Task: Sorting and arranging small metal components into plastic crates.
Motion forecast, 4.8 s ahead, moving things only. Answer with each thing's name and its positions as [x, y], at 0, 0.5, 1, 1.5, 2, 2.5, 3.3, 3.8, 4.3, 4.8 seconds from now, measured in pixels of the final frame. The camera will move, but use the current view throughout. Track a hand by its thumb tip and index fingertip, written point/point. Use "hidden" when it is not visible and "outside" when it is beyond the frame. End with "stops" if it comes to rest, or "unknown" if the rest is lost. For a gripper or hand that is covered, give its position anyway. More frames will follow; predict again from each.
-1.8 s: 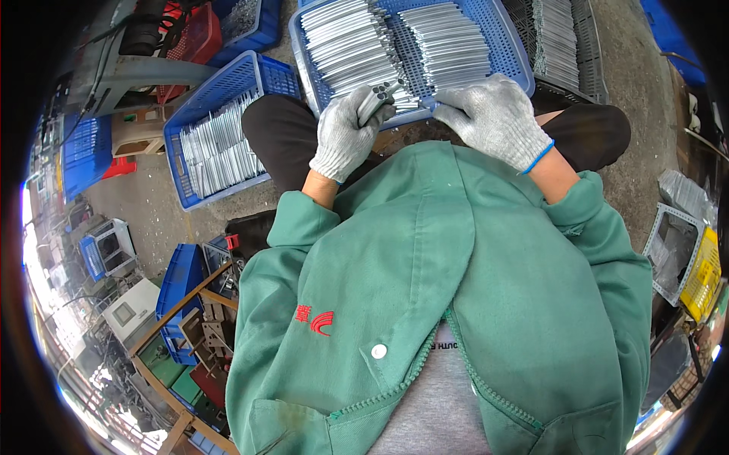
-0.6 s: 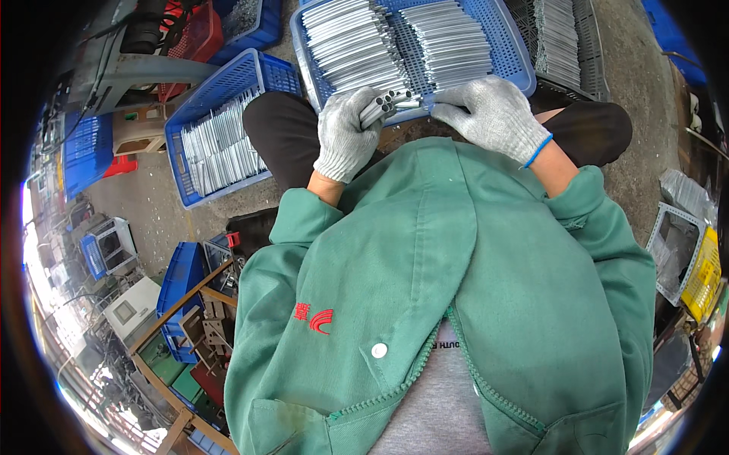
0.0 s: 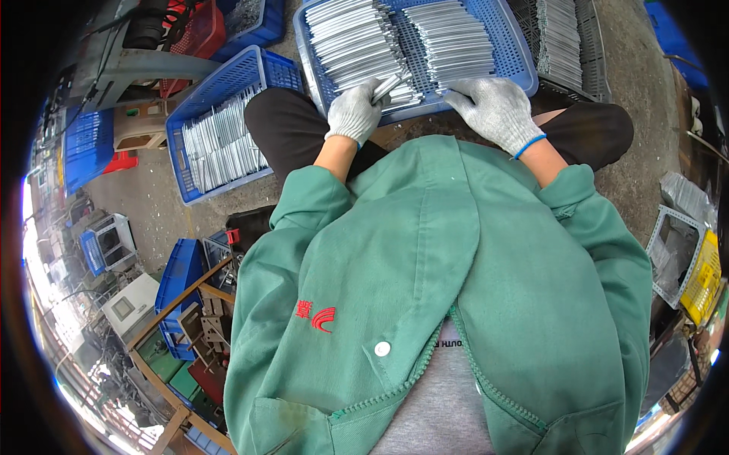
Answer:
bundle of silver metal tubes: [382, 89] [375, 92] [379, 104] [384, 107] [386, 113] [382, 112] [382, 108] [383, 92] [381, 97] [386, 99]
small blue hand tool: [441, 92] [443, 97] [434, 103] [430, 103] [429, 108] [431, 105] [430, 100] [440, 98] [437, 98] [433, 103]
left hand: [380, 100]/[377, 93] [385, 104]/[388, 97] [388, 118]/[394, 104] [387, 112]/[396, 98] [394, 116]/[403, 102] [394, 117]/[402, 103] [385, 113]/[395, 96] [379, 100]/[381, 88] [396, 108]/[400, 100] [398, 110]/[399, 101]
right hand: [450, 98]/[457, 92] [453, 103]/[456, 96] [445, 109]/[450, 102] [441, 109]/[451, 108] [441, 113]/[450, 112] [443, 109]/[451, 109] [438, 105]/[443, 105] [447, 103]/[458, 107] [444, 103]/[458, 106] [443, 108]/[453, 105]

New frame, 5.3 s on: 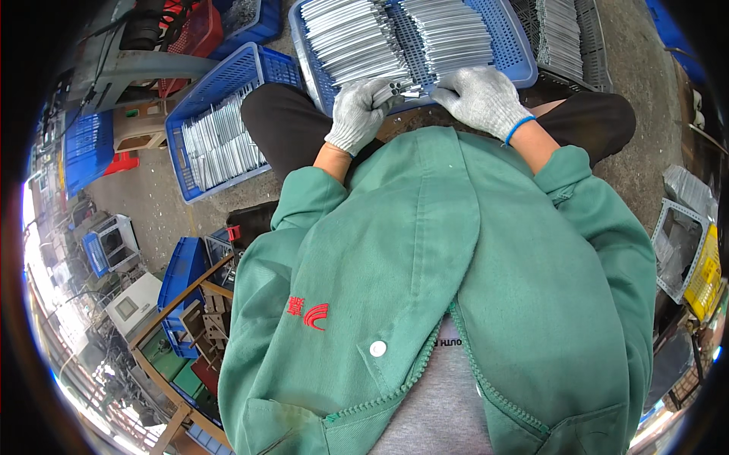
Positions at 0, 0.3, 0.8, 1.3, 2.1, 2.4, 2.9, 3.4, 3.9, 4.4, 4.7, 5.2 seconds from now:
bundle of silver metal tubes: [382, 94] [384, 95] [380, 95] [382, 82] [378, 92] [380, 92] [380, 97] [380, 98] [378, 95] [374, 82] [376, 66] [366, 77]
small blue hand tool: [429, 90] [429, 89] [426, 90] [437, 86] [433, 90] [433, 90] [430, 88] [430, 86] [432, 83] [433, 79] [428, 63] [424, 71]
left hand: [391, 99]/[394, 86] [391, 98]/[394, 84] [391, 97]/[392, 84] [373, 94]/[379, 85] [386, 103]/[388, 99] [388, 104]/[393, 94] [388, 102]/[395, 87] [386, 104]/[394, 88] [377, 100]/[383, 88] [377, 87]/[379, 77] [377, 75]/[378, 69] [378, 78]/[375, 73]
right hand: [437, 94]/[453, 99] [438, 93]/[452, 97] [433, 96]/[441, 96] [442, 89]/[451, 92] [445, 93]/[456, 94] [445, 94]/[454, 93] [442, 92]/[452, 93] [440, 90]/[450, 91] [440, 92]/[450, 85] [438, 82]/[448, 83] [435, 68]/[442, 67] [433, 74]/[438, 67]

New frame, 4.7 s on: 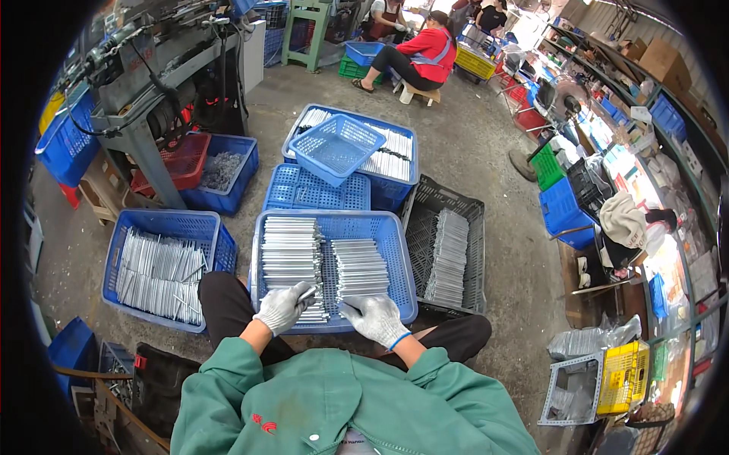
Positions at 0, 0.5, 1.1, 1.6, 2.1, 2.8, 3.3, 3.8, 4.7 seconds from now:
bundle of silver metal tubes: [304, 293] [298, 303] [298, 298] [302, 307] [303, 315] [295, 308] [300, 300] [296, 304] [304, 298]
small blue hand tool: [341, 303] [338, 311] [341, 309] [337, 313] [335, 314] [325, 313] hidden hidden [341, 301]
left hand: [303, 300]/[304, 296] [306, 307]/[305, 302] [301, 308]/[307, 306] [306, 313]/[310, 305] [308, 317]/[312, 306] [304, 312]/[306, 304] [300, 307]/[301, 299] [297, 309]/[297, 300] [304, 298]/[311, 292]
right hand: [345, 308]/[350, 306] [344, 314]/[348, 309] [350, 317]/[353, 308] [345, 319]/[350, 315] [342, 319]/[349, 321] [331, 315]/[336, 319] [337, 309]/[348, 317] [336, 308]/[343, 313] [347, 307]/[352, 309]

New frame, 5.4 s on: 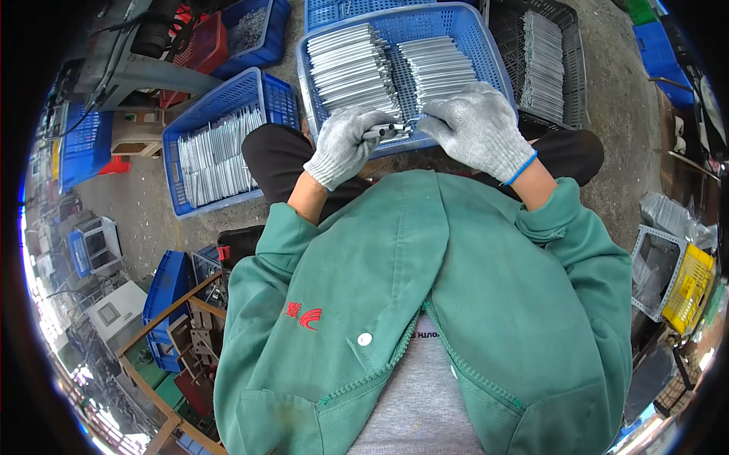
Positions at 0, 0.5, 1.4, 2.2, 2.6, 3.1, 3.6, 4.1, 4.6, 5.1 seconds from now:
bundle of silver metal tubes: [374, 133] [376, 139] [362, 133] [374, 123] [376, 132] [372, 136] [368, 136] [359, 130] [360, 120] [364, 133]
small blue hand tool: [417, 121] [417, 120] [398, 125] [424, 124] [418, 130] [414, 131] [409, 126] [405, 122] [411, 124] [417, 126]
left hand: [373, 137]/[388, 123] [380, 137]/[390, 119] [367, 134]/[377, 118] [372, 134]/[378, 125] [378, 137]/[386, 132] [384, 137]/[389, 125] [377, 143]/[386, 126] [377, 127]/[382, 114] [374, 123]/[377, 113] [381, 134]/[381, 127]
right hand: [430, 125]/[442, 126] [430, 126]/[441, 132] [411, 130]/[423, 139] [431, 130]/[442, 134] [428, 134]/[437, 132] [424, 133]/[434, 137] [424, 135]/[439, 139] [414, 129]/[426, 135] [429, 120]/[438, 120] [427, 131]/[434, 126]

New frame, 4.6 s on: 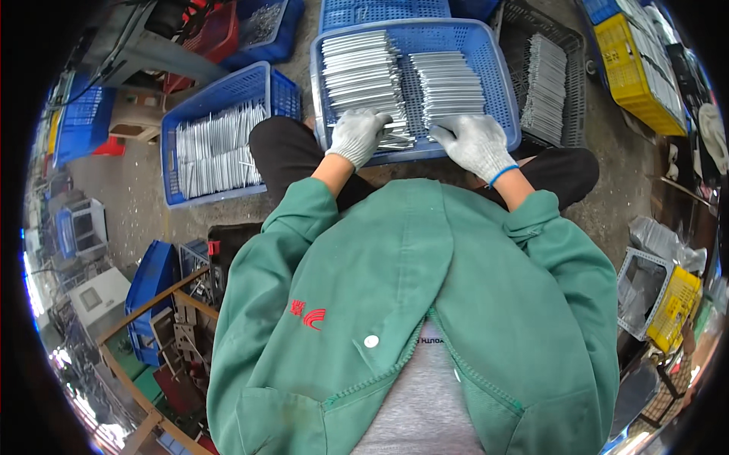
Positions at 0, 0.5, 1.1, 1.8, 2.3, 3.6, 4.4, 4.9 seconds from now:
bundle of silver metal tubes: [367, 125] [372, 138] [373, 143] [369, 133] [368, 133] hidden hidden hidden
left hand: [380, 129]/[384, 120] [389, 140]/[389, 133] [398, 148]/[398, 136] [399, 138]/[400, 128] [397, 139]/[400, 126] [433, 128]/[435, 114] [456, 99]/[441, 107] [453, 95]/[442, 99]
right hand: [437, 131]/[445, 132] [436, 141]/[442, 137] [432, 146]/[438, 144] [429, 141]/[440, 147] [425, 142]/[433, 147] [431, 122]/[436, 128] [446, 103]/[447, 109] [456, 100]/[456, 105]

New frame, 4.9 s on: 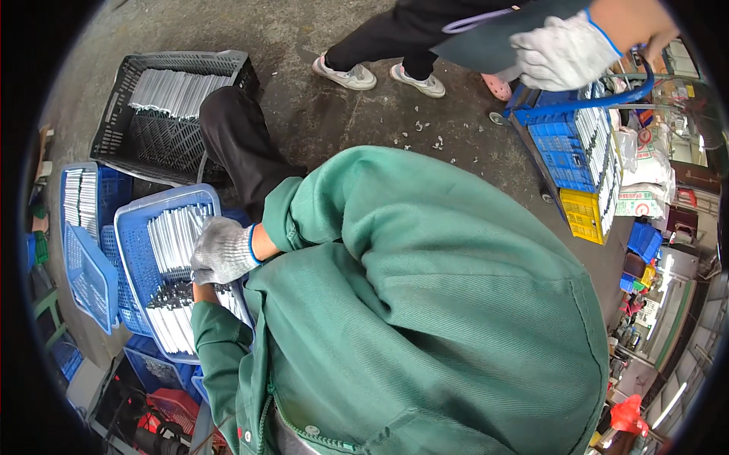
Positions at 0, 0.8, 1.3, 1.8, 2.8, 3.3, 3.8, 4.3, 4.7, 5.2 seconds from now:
bundle of silver metal tubes: hidden [190, 297] [214, 385] [298, 381] [272, 426] [282, 430] [292, 442] [294, 442] [295, 442] [289, 434]
left hand: [199, 237]/[205, 250] [185, 285]/[191, 280] [217, 389]/[214, 366] [320, 390]/[308, 367] [283, 422]/[273, 424] [290, 426]/[275, 429] [294, 438]/[280, 441] [294, 438]/[281, 440] [296, 435]/[282, 440] [291, 429]/[278, 431]
right hand: [202, 278]/[209, 266] [280, 340]/[269, 333] [294, 360]/[287, 342] [209, 399]/[222, 385] [278, 431]/[270, 417] [282, 419]/[275, 403] [282, 425]/[282, 406] [282, 428]/[286, 408] [290, 429]/[295, 410] [288, 422]/[289, 403]

